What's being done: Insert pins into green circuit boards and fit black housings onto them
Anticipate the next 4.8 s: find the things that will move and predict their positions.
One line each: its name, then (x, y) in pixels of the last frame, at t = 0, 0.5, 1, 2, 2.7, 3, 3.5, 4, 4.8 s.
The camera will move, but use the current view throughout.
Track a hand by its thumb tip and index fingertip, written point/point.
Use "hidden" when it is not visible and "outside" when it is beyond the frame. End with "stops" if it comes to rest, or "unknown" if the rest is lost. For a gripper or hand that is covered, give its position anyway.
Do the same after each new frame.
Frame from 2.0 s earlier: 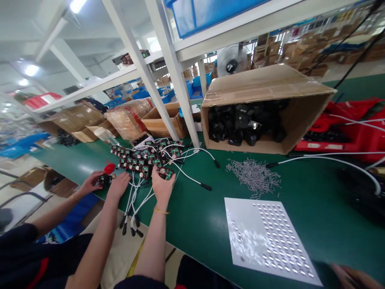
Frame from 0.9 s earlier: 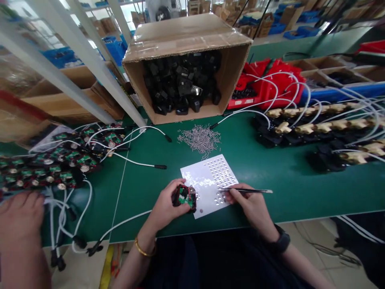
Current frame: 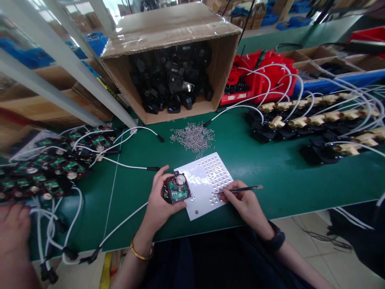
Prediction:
green circuit board assembly with brass valve and white cable: (177, 189) (188, 176) (189, 175) (189, 174) (188, 173) (188, 172) (186, 173) (188, 172) (194, 178)
black plastic housing cover: hidden hidden hidden hidden hidden hidden hidden (175, 105) (240, 168)
black metal tweezers: (241, 189) (221, 168) (214, 168) (213, 168) (213, 168) (212, 166) (225, 161) (180, 105) (243, 155)
left hand: (186, 200)/(175, 177) (197, 188)/(181, 166) (198, 187)/(182, 165) (198, 184)/(181, 164) (197, 183)/(180, 163) (196, 182)/(175, 164) (189, 182)/(185, 171) (194, 179)/(174, 160) (203, 187)/(186, 166)
right hand: (224, 191)/(226, 191) (215, 167)/(215, 169) (205, 169)/(206, 169) (203, 169)/(204, 169) (202, 168)/(203, 168) (201, 167)/(203, 167) (206, 147)/(200, 142) (180, 108)/(182, 113) (240, 160)/(229, 159)

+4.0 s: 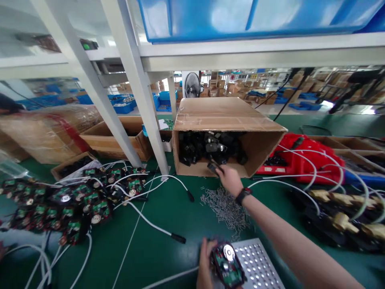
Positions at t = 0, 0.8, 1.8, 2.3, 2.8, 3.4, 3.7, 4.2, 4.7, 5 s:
green circuit board assembly with brass valve and white cable: (227, 265) outside (238, 281) (236, 273) (236, 270) (239, 273) (237, 272) (236, 262) (230, 271) (237, 266)
black plastic housing cover: (214, 167) outside outside (253, 283) (251, 278) (255, 282) (253, 282) (250, 271) outside outside
black metal tweezers: (219, 168) (316, 272) (276, 284) (263, 270) (262, 273) (264, 275) (263, 274) (261, 270) (248, 274) (300, 288)
left hand: (236, 283)/(209, 236) outside/(232, 260) outside/(238, 260) (231, 251)/(231, 246) (235, 258)/(230, 244) (237, 259)/(234, 246) (233, 257)/(232, 244) (240, 264)/(233, 233) outside/(230, 246) outside/(232, 249)
right hand: (219, 172)/(219, 176) (317, 284)/(290, 266) outside/(254, 256) (248, 286)/(240, 263) (240, 283)/(239, 264) (247, 284)/(240, 264) (247, 285)/(239, 263) (245, 276)/(238, 259) outside/(234, 252) outside/(268, 261)

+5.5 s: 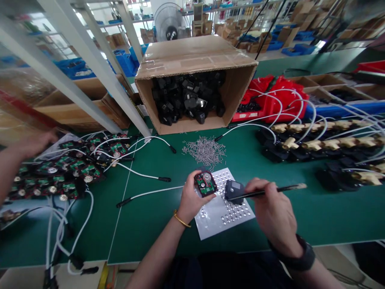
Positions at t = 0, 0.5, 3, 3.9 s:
green circuit board assembly with brass valve and white cable: (205, 184) (206, 183) hidden (221, 193)
black plastic housing cover: (235, 192) (235, 192) (267, 187) (237, 191)
black metal tweezers: (265, 192) (237, 196) (259, 176) hidden
right hand: (267, 185)/(248, 192) (219, 193)/(217, 189) (258, 174)/(247, 186) (232, 194)/(226, 176)

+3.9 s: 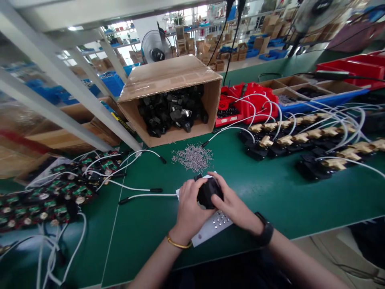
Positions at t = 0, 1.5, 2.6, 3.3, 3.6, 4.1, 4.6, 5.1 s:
green circuit board assembly with brass valve and white cable: (203, 197) (195, 196) (190, 192) stops
black plastic housing cover: (211, 192) (196, 193) (232, 180) stops
black metal tweezers: hidden hidden hidden (215, 199) (215, 198) (212, 191) (207, 185) (256, 162)
left hand: (213, 204)/(206, 181) (197, 202)/(192, 183) (199, 203)/(183, 183) (199, 200)/(182, 183) (199, 200)/(183, 183) (200, 200)/(183, 183) (199, 200)/(182, 183) (198, 204)/(182, 181)
right hand: (210, 196)/(206, 180) (197, 208)/(192, 180) unknown

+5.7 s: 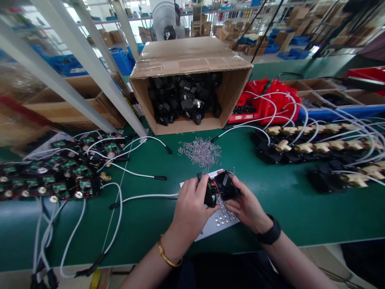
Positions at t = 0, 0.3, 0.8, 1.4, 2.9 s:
green circuit board assembly with brass valve and white cable: (210, 193) (210, 196) (201, 182) (199, 184) (205, 197)
black plastic housing cover: (226, 185) (216, 194) (204, 180) (202, 181) (204, 202)
black metal tweezers: (233, 175) (229, 178) (222, 183) (220, 182) (222, 160)
left hand: (219, 208)/(208, 177) (219, 207)/(211, 176) (198, 178)/(200, 165) (196, 172)/(197, 170) (169, 169)/(171, 167)
right hand: (233, 179)/(223, 175) (219, 193)/(213, 179) (208, 187)/(206, 182) (205, 187)/(205, 179) (224, 165)/(223, 166)

